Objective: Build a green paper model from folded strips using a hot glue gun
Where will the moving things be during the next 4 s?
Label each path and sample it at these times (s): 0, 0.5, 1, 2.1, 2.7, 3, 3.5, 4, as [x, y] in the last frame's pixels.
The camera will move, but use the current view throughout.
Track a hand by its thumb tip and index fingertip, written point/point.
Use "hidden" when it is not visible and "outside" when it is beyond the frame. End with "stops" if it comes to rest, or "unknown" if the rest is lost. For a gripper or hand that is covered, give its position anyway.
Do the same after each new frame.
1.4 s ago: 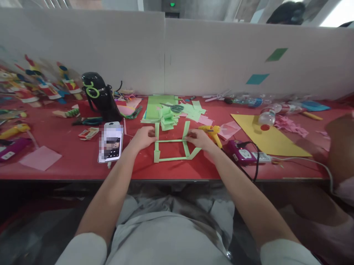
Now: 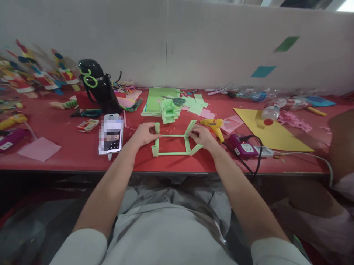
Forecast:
left hand: [162, 136]/[158, 134] [163, 135]/[158, 133] [162, 135]/[160, 133] [163, 135]/[157, 128] [158, 157]/[158, 158] [157, 155]/[156, 158] stops
right hand: [187, 133]/[189, 137] [184, 134]/[187, 137] [183, 134]/[187, 137] [190, 137]/[190, 134] [190, 154]/[188, 155] [191, 154]/[188, 157] [188, 153]/[186, 155] [188, 152]/[187, 156]

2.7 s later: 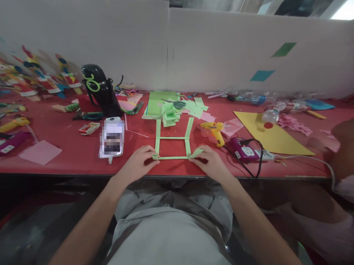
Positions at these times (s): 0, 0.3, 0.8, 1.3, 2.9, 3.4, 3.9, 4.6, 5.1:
left hand: [158, 161]/[158, 161] [158, 159]/[157, 162] [159, 158]/[156, 161] [157, 157]/[155, 161] [213, 178]/[220, 195] unknown

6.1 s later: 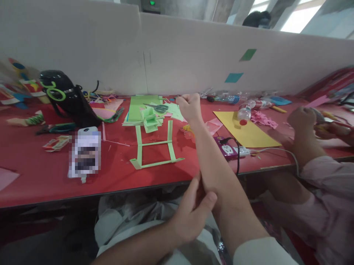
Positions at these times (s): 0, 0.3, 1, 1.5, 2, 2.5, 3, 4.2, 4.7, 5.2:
left hand: [216, 191]/[211, 169] [222, 182]/[222, 166] [229, 187]/[217, 166] [223, 194]/[225, 175] [215, 188]/[224, 175] [213, 190]/[219, 180] [224, 187]/[218, 175] [224, 194]/[219, 176] [223, 200]/[217, 180] [137, 171]/[136, 167]
right hand: [177, 98]/[188, 104] [190, 80]/[203, 91] [187, 83]/[201, 97] [193, 83]/[204, 101] [191, 93]/[201, 106] [180, 97]/[195, 109] [178, 106]/[194, 113] [186, 100]/[202, 112] [175, 118]/[192, 122] [176, 164]/[176, 163]

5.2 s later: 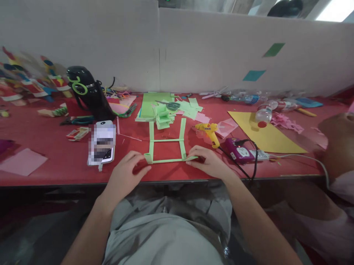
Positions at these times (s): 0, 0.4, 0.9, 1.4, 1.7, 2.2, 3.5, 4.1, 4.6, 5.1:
left hand: [148, 165]/[147, 161] [151, 161]/[151, 162] [152, 160]/[151, 163] [152, 160]/[152, 163] [153, 160]/[152, 163] [152, 160]/[153, 160] [152, 134]/[150, 124] [153, 138]/[151, 137] [152, 138]/[150, 136] [146, 134]/[146, 131]
right hand: [187, 162]/[186, 161] [185, 160]/[186, 163] [185, 159]/[185, 160] [184, 158]/[185, 160] [184, 158]/[185, 160] [185, 156]/[184, 158] [185, 137]/[186, 130] [178, 138]/[183, 138] [178, 137]/[182, 138] [180, 135]/[183, 137]

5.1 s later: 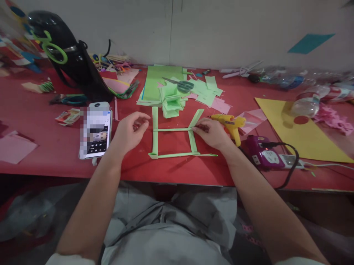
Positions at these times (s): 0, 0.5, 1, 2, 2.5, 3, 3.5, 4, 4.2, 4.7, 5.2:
left hand: [148, 125]/[149, 121] [155, 157]/[155, 159] [156, 158]/[155, 159] [157, 155]/[158, 150] [157, 155]/[158, 147] [157, 154]/[156, 148] [158, 154]/[156, 149] [157, 155]/[157, 147] [157, 155]/[157, 148] [145, 143]/[151, 134] [162, 126]/[154, 127]
right hand: [191, 128]/[194, 130] [197, 130]/[194, 127] [199, 155]/[195, 156] [204, 154]/[196, 152] [193, 128]/[194, 132] [191, 129]/[196, 133] [188, 130]/[196, 135] [189, 129]/[196, 135] [188, 128]/[195, 134] [190, 129]/[194, 133] [193, 128]/[197, 133]

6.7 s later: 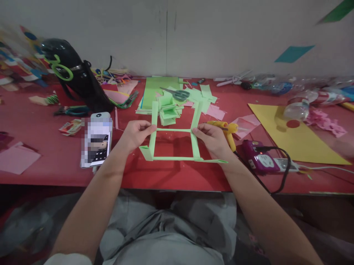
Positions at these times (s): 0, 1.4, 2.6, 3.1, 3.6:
green folded paper frame: [174, 143] [176, 133] [171, 136] [171, 136] [174, 141]
left hand: [159, 128]/[154, 133] [152, 150]/[155, 140] [155, 154]/[154, 153] [154, 151]/[154, 151] [154, 156]/[155, 156]
right hand: [192, 129]/[194, 132] [194, 127]/[194, 125] [191, 127]/[189, 127] [191, 128]/[190, 128] [196, 136]/[191, 133]

